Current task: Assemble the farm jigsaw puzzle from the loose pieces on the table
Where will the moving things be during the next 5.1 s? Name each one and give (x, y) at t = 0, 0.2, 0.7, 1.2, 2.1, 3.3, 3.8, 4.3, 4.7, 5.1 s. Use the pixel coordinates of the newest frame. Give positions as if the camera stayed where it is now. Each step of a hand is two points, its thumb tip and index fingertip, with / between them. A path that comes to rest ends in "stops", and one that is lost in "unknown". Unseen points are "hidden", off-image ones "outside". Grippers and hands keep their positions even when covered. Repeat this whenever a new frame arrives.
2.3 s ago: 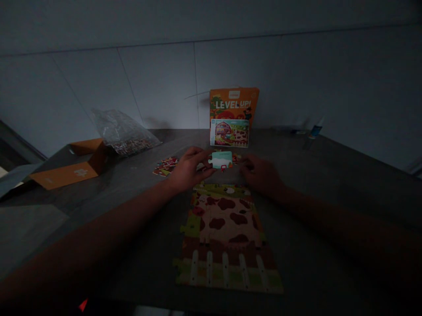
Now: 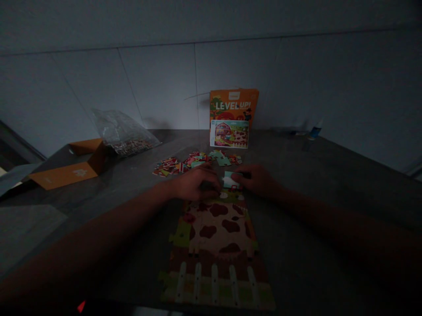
left hand: (218, 195)/(220, 196) (219, 193)/(225, 190) (219, 194)/(226, 194) (219, 194)/(225, 195) (219, 193)/(225, 196) (212, 188)/(212, 193) stops
right hand: (232, 176)/(231, 180) (230, 179)/(231, 183) (228, 181)/(228, 182) (228, 182)/(227, 180) (226, 187)/(225, 179) (227, 187)/(219, 188) (232, 188)/(223, 187) (220, 202)/(214, 198) (217, 205)/(215, 194) (222, 197)/(218, 193)

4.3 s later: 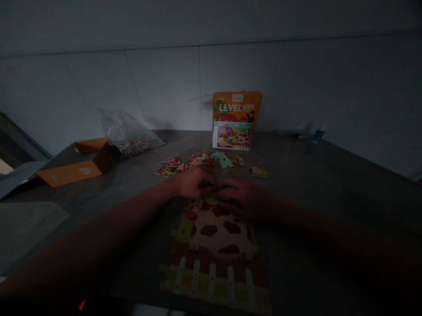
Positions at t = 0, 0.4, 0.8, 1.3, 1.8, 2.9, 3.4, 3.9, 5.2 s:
assembled cow and fence puzzle section: (218, 239) (218, 239) (219, 237) (224, 238) (229, 239) stops
light blue piece with red roof edge: hidden hidden hidden hidden hidden (224, 180) (228, 176) (222, 171) hidden
left hand: (214, 189)/(214, 193) (213, 188)/(213, 193) (212, 187)/(211, 192) (210, 186)/(211, 192) (212, 182)/(212, 190) (223, 177)/(226, 173) (221, 184)/(226, 167) (218, 180)/(220, 164) (201, 169)/(196, 161)
right hand: (222, 203)/(217, 199) (220, 206)/(218, 195) (224, 198)/(220, 194) (225, 198)/(222, 192) (229, 191)/(223, 193) (231, 179)/(231, 185) (236, 169)/(242, 182) (234, 172)/(232, 177) (252, 171)/(256, 166)

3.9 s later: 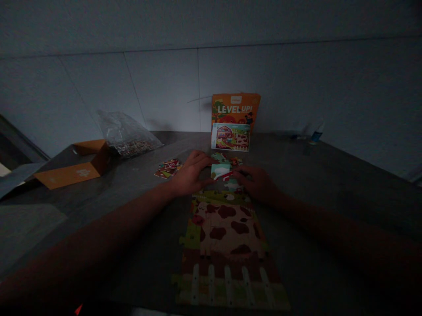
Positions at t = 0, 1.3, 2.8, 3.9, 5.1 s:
yellow-green piece with peach patch: hidden hidden (229, 183) (225, 171) (226, 176)
left hand: (216, 181)/(219, 165) (200, 170)/(195, 162) (222, 192)/(232, 170) (219, 180)/(218, 166) (223, 186)/(227, 165)
right hand: (233, 173)/(231, 178) (251, 172)/(255, 167) (230, 178)/(235, 155) (232, 179)/(230, 160) (234, 173)/(235, 179)

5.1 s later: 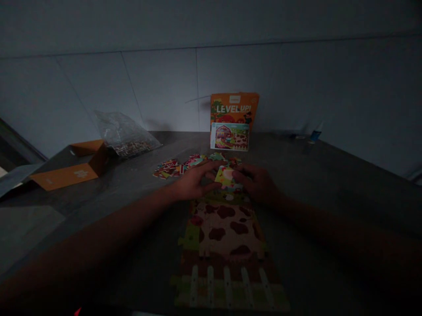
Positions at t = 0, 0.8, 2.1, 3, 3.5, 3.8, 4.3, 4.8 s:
yellow-green piece with peach patch: (226, 176) (199, 160) (204, 164) (204, 164) (204, 164) (204, 164) hidden hidden
red piece with white window details: (235, 162) (235, 162) hidden hidden hidden hidden (222, 172) (214, 170)
left hand: (222, 186)/(226, 165) (199, 165)/(195, 154) (204, 171)/(205, 162) (204, 172)/(208, 165) (205, 172)/(208, 166) (206, 172)/(209, 166) (215, 175)/(213, 170) (207, 167)/(209, 166)
right hand: (233, 173)/(234, 179) (256, 164)/(255, 155) (237, 163)/(245, 155) (244, 170)/(247, 166) (242, 170)/(251, 161) (246, 157)/(240, 149) (221, 161)/(222, 158) (219, 166)/(219, 168)

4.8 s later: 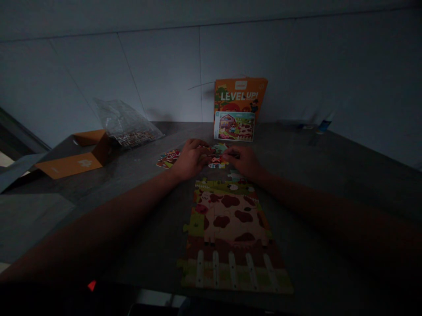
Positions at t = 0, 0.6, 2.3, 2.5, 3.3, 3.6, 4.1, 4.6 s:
red barn door piece: hidden hidden (212, 155) (220, 155) (226, 161) (227, 166) (223, 162) (222, 168)
left hand: (211, 158)/(213, 156) (207, 157)/(208, 156) (207, 146)/(206, 152) (218, 156)/(218, 159) (221, 167)/(215, 171) (221, 167)/(223, 161) (219, 167)/(219, 159) (219, 168)/(216, 164)
right hand: (223, 156)/(222, 158) (237, 154)/(231, 148) (222, 161)/(223, 162) (222, 162)/(229, 168) (227, 151)/(232, 159) (223, 155)/(227, 161) (227, 155)/(236, 166) (224, 163)/(234, 169)

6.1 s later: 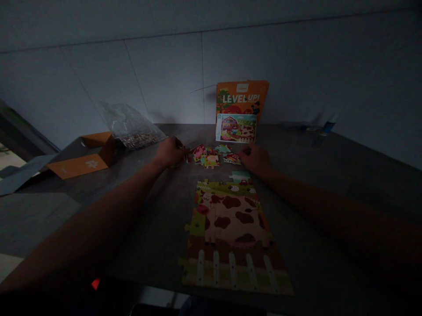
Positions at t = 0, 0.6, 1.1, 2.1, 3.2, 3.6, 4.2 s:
red and blue striped roof piece: hidden (222, 156) (223, 158) (203, 152) hidden hidden hidden
left hand: (188, 151)/(183, 149) (216, 159)/(216, 156) (212, 159)/(216, 151) (183, 153)/(176, 155) (219, 169)/(225, 158) (218, 165)/(214, 157) (214, 159)/(211, 156)
right hand: (240, 152)/(241, 154) (228, 157)/(229, 165) (228, 156)/(232, 167) (236, 154)/(241, 161) (224, 160)/(227, 166) (228, 156)/(234, 165) (229, 152)/(234, 162)

